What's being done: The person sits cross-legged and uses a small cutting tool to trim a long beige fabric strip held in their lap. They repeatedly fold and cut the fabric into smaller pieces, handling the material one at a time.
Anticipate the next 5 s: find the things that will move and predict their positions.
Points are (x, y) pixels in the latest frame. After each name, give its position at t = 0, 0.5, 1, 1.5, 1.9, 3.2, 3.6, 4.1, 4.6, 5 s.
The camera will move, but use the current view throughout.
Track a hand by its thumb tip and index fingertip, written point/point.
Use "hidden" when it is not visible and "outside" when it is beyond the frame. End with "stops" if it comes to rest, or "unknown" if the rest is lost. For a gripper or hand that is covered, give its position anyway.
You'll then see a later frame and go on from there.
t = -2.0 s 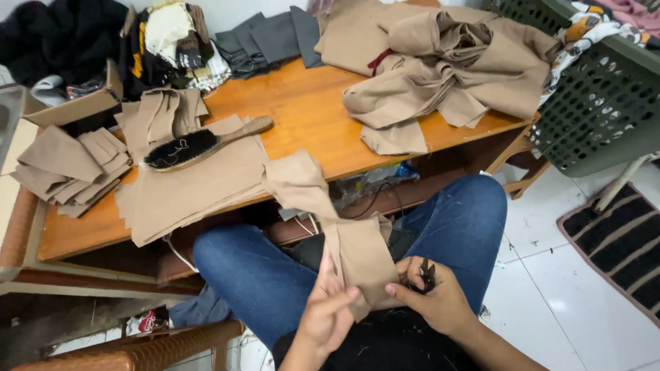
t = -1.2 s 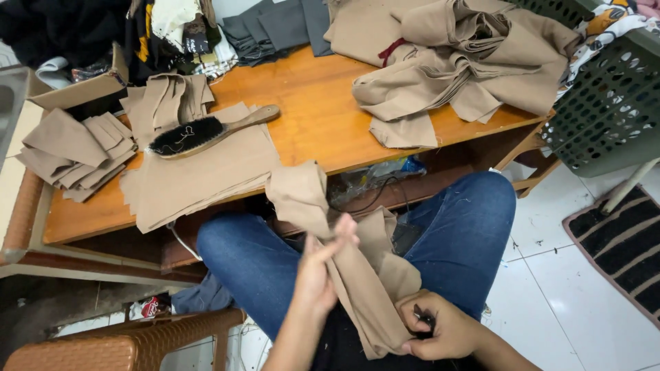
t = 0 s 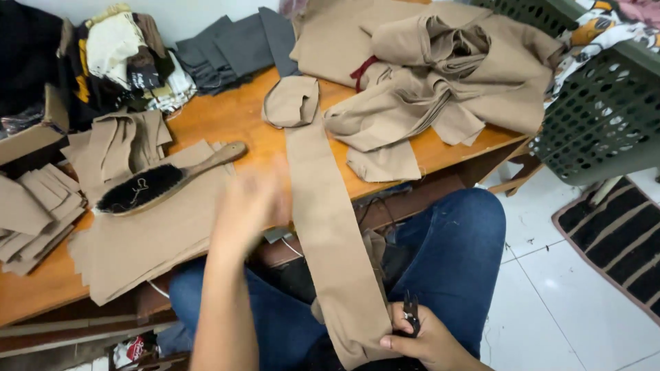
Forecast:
long beige fabric strip: (328, 227) (328, 257) (335, 274) (341, 285) (339, 292) (324, 294) stops
black thread snips: (410, 315) (418, 349) (448, 353) (448, 367) (428, 368) outside hidden hidden hidden hidden
left hand: (283, 156)/(279, 212) (342, 330)/(361, 294) outside/(372, 324) (374, 362)/(379, 322) (372, 355)/(387, 333) outside outside/(376, 359) outside/(381, 358) stops
right hand: (380, 339)/(410, 331) (385, 369)/(420, 366) outside/(441, 369) (469, 343)/outside (434, 350)/(393, 340) outside (416, 370)/outside (416, 367)/outside stops

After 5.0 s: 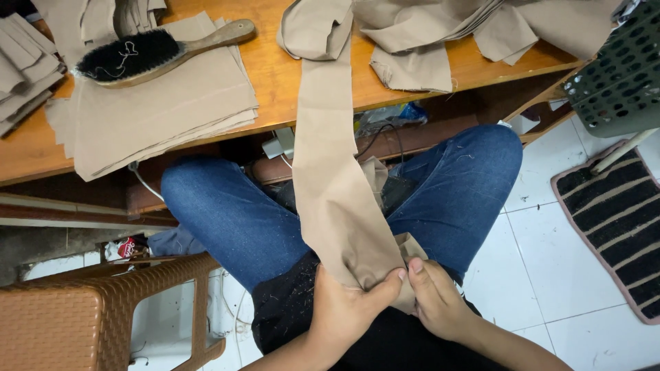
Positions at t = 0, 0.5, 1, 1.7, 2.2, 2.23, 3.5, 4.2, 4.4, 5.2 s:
left hand: (399, 272)/(387, 250) (404, 275)/(396, 255) (406, 274)/(399, 248) (406, 274)/(401, 246) (409, 276)/(402, 248) (410, 277)/(401, 247) (393, 253)/(397, 222) (396, 257)/(401, 236) (396, 257)/(401, 235) (391, 257)/(393, 239)
right hand: (413, 262)/(407, 301) (416, 255)/(409, 301) (416, 251)/(390, 287) (416, 249)/(408, 289) (418, 245)/(383, 275) (418, 245)/(380, 270) (416, 245)/(380, 265) (421, 239)/(377, 259) (421, 240)/(397, 279) (417, 238)/(384, 266)

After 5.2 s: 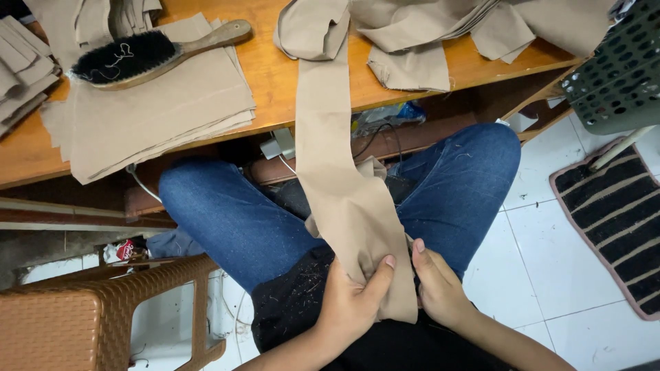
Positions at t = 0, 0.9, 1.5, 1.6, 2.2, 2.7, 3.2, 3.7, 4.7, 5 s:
black thread snips: hidden hidden (414, 258) (414, 258) (411, 250) (421, 264) (423, 282) (422, 275) (417, 289) (415, 287)
left hand: (390, 259)/(392, 240) (392, 258)/(397, 244) (391, 260)/(392, 248) (391, 258)/(391, 242) (391, 259)/(395, 245) (383, 258)/(389, 235) (380, 248)/(396, 226) (396, 257)/(358, 186) (398, 261)/(358, 196) (397, 261)/(357, 193)
right hand: (416, 239)/(383, 267) (417, 239)/(372, 250) (419, 237)/(393, 265) (419, 238)/(383, 251) (419, 235)/(385, 266) (395, 262)/(401, 271) (396, 285)/(415, 293) (397, 275)/(413, 285) (410, 254)/(402, 293) (409, 253)/(404, 292)

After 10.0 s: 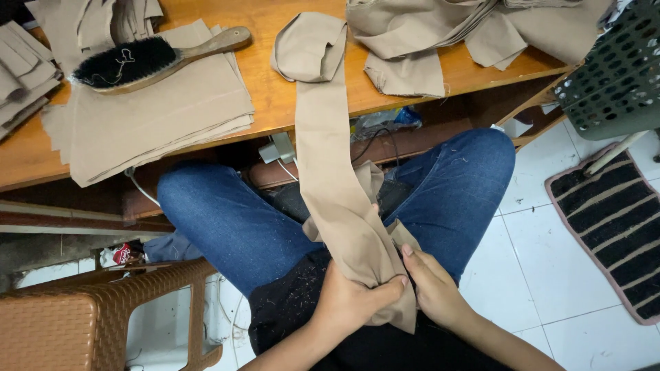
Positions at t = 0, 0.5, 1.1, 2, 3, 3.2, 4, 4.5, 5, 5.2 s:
black thread snips: hidden (425, 242) (415, 276) (412, 284) hidden hidden hidden (411, 269) (411, 274) (418, 254)
left hand: (402, 277)/(378, 215) (406, 283)/(380, 211) (401, 271)/(365, 207) (404, 270)/(367, 202) (405, 272)/(369, 205) (404, 273)/(370, 206) (409, 272)/(368, 202) (392, 257)/(366, 202) (377, 250)/(384, 239) (373, 251)/(384, 233)
right hand: (405, 245)/(399, 278) (400, 245)/(398, 248) (416, 246)/(398, 269) (409, 252)/(406, 279) (406, 248)/(405, 287) (405, 248)/(401, 286) (406, 243)/(395, 284) (391, 272)/(395, 280) (391, 278)/(409, 290) (404, 260)/(395, 264)

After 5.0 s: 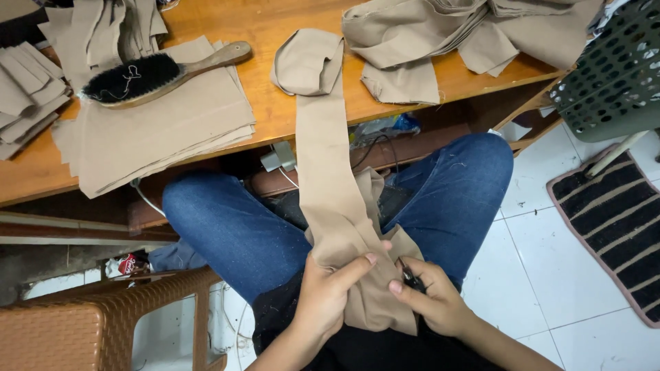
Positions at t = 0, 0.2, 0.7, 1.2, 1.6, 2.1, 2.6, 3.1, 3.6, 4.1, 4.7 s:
long beige fabric strip: (332, 203) (333, 204) (360, 197) (365, 192) (343, 200) (332, 200) (336, 207) (339, 207) (345, 207) (341, 209) (348, 212)
black thread snips: (410, 278) (417, 258) (418, 250) (416, 248) (427, 258) (427, 255) (429, 255) (461, 228) (430, 234) (495, 210) (435, 226)
left hand: (375, 254)/(382, 244) (372, 256)/(383, 237) (361, 248)/(372, 233) (319, 233)/(364, 215) (343, 239)/(340, 218) (355, 255)/(361, 237) (369, 277)/(365, 235) (362, 273)/(362, 236) (365, 274)/(364, 240) (361, 275)/(363, 245) (370, 283)/(372, 249)
right hand: (391, 282)/(409, 294) (403, 264)/(394, 269) (392, 252)/(403, 263) (390, 255)/(397, 257) (397, 265)/(410, 269) (397, 260)/(399, 265) (399, 256)/(402, 265) (438, 225)/(421, 233) (396, 238)/(398, 245) (485, 204)/(458, 229) (403, 227)/(401, 234)

